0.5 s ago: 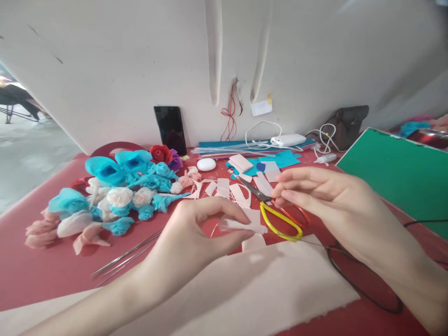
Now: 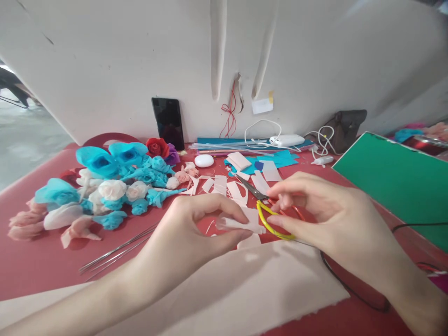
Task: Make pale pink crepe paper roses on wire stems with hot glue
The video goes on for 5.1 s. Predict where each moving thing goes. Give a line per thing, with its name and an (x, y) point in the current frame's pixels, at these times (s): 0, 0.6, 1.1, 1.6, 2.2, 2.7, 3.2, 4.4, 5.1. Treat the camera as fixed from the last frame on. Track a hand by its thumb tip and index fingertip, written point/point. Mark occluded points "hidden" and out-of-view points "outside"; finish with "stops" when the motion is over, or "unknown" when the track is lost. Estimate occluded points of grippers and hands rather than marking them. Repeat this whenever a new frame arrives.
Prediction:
pale pink crepe paper rosebud on wire stem: (239, 223) (244, 226) (244, 227) (244, 226) (238, 222) (235, 217) (208, 185) (192, 169) (185, 177)
left hand: (243, 229)/(246, 231) (244, 236)/(251, 237) (244, 234)/(252, 237) (247, 234)/(251, 236) (240, 230)/(248, 233) (237, 225)/(241, 227) (220, 188)/(216, 187) (204, 172)/(196, 171) (193, 184)/(194, 182)
right hand: (267, 210)/(264, 205) (271, 222)/(275, 239) (279, 204)/(276, 214) (271, 221)/(271, 231) (282, 199)/(280, 208) (264, 233)/(274, 255) (275, 209)/(273, 211) (258, 195)/(263, 207) (235, 184)/(227, 195)

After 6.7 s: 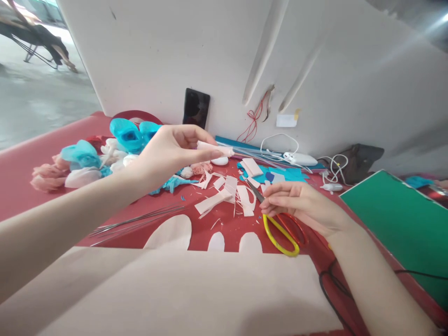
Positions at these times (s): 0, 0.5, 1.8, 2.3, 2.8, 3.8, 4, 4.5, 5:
right hand: (268, 201)/(263, 196) (265, 207)/(263, 192) (264, 195)/(279, 192) (271, 182)/(269, 185) (269, 181)/(263, 183) (262, 185)/(260, 189) (262, 186)/(262, 191) (263, 184)/(258, 187) (257, 200)/(261, 190)

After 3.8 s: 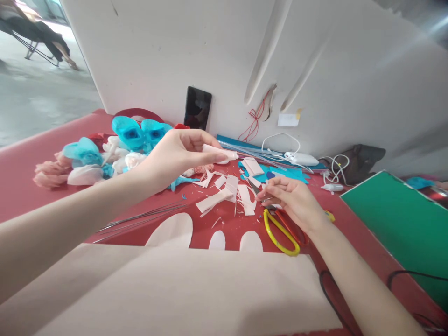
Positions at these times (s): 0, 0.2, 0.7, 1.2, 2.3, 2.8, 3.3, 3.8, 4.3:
right hand: (264, 184)/(262, 188) (264, 185)/(264, 190) (264, 184)/(260, 186) (258, 199)/(263, 189) (280, 173)/(280, 183) (273, 175)/(264, 177) (277, 174)/(271, 175) (262, 186)/(261, 181) (287, 167)/(279, 166)

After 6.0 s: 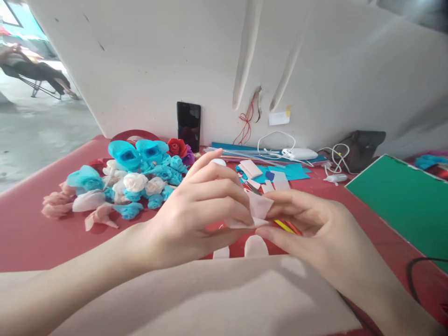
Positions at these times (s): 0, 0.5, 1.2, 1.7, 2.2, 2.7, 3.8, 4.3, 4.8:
pale pink crepe paper rosebud on wire stem: (255, 210) (249, 207) (249, 202) (249, 209) (246, 213) (243, 213) (238, 209) (233, 207) (238, 207)
left hand: (248, 219)/(245, 228) (252, 217)/(252, 214) (266, 225)/(267, 229) (266, 234)/(266, 244) (267, 240)/(271, 232) (268, 236)/(269, 230) (252, 215)/(252, 212) (251, 216)/(234, 209) (253, 216)/(247, 212)
right hand: (254, 228)/(252, 204) (259, 217)/(266, 192) (264, 211)/(276, 191) (262, 218)/(261, 203) (256, 235)/(259, 223) (258, 227)/(258, 231) unknown

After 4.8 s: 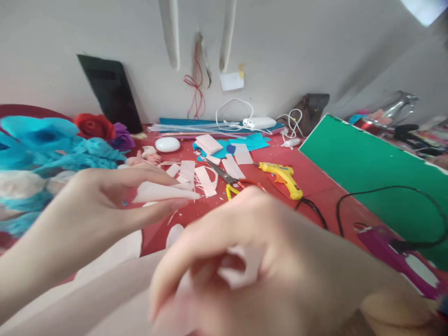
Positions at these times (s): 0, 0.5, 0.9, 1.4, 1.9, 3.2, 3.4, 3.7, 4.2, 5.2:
pale pink crepe paper rosebud on wire stem: (162, 192) (164, 200) (166, 202) (175, 207) (178, 203) (179, 207) stops
yellow hot glue gun: (281, 176) (281, 176) (281, 176) (281, 176) (281, 176) (254, 182) (250, 190) stops
left hand: (184, 199)/(180, 195) (184, 209)/(190, 201) (189, 210)/(188, 204) (189, 213)/(191, 210) (184, 204)/(187, 201) (182, 210)/(187, 207) (181, 211)/(187, 207) (181, 211)/(184, 208) (183, 210)/(185, 207) (185, 212)/(187, 206)
right hand: (202, 300)/(178, 295) (187, 214)/(189, 209) (191, 208)/(204, 222) (196, 211)/(206, 225) (246, 143)/(251, 144) (238, 204)/(257, 197) (236, 213)/(255, 205) (238, 213)/(254, 202) (240, 214)/(256, 205) (241, 213)/(257, 211)

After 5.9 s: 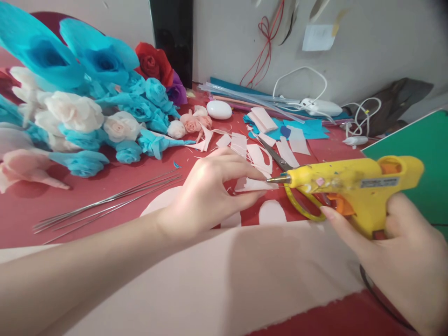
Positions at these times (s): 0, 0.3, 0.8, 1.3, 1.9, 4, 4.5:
yellow hot glue gun: (357, 184) (363, 184) (359, 183) (369, 182) (370, 182) hidden hidden
right hand: (322, 211)/(360, 225) (322, 211)/(362, 223) (325, 214)/(367, 226) (328, 211)/(367, 221) (327, 212)/(367, 220) unknown

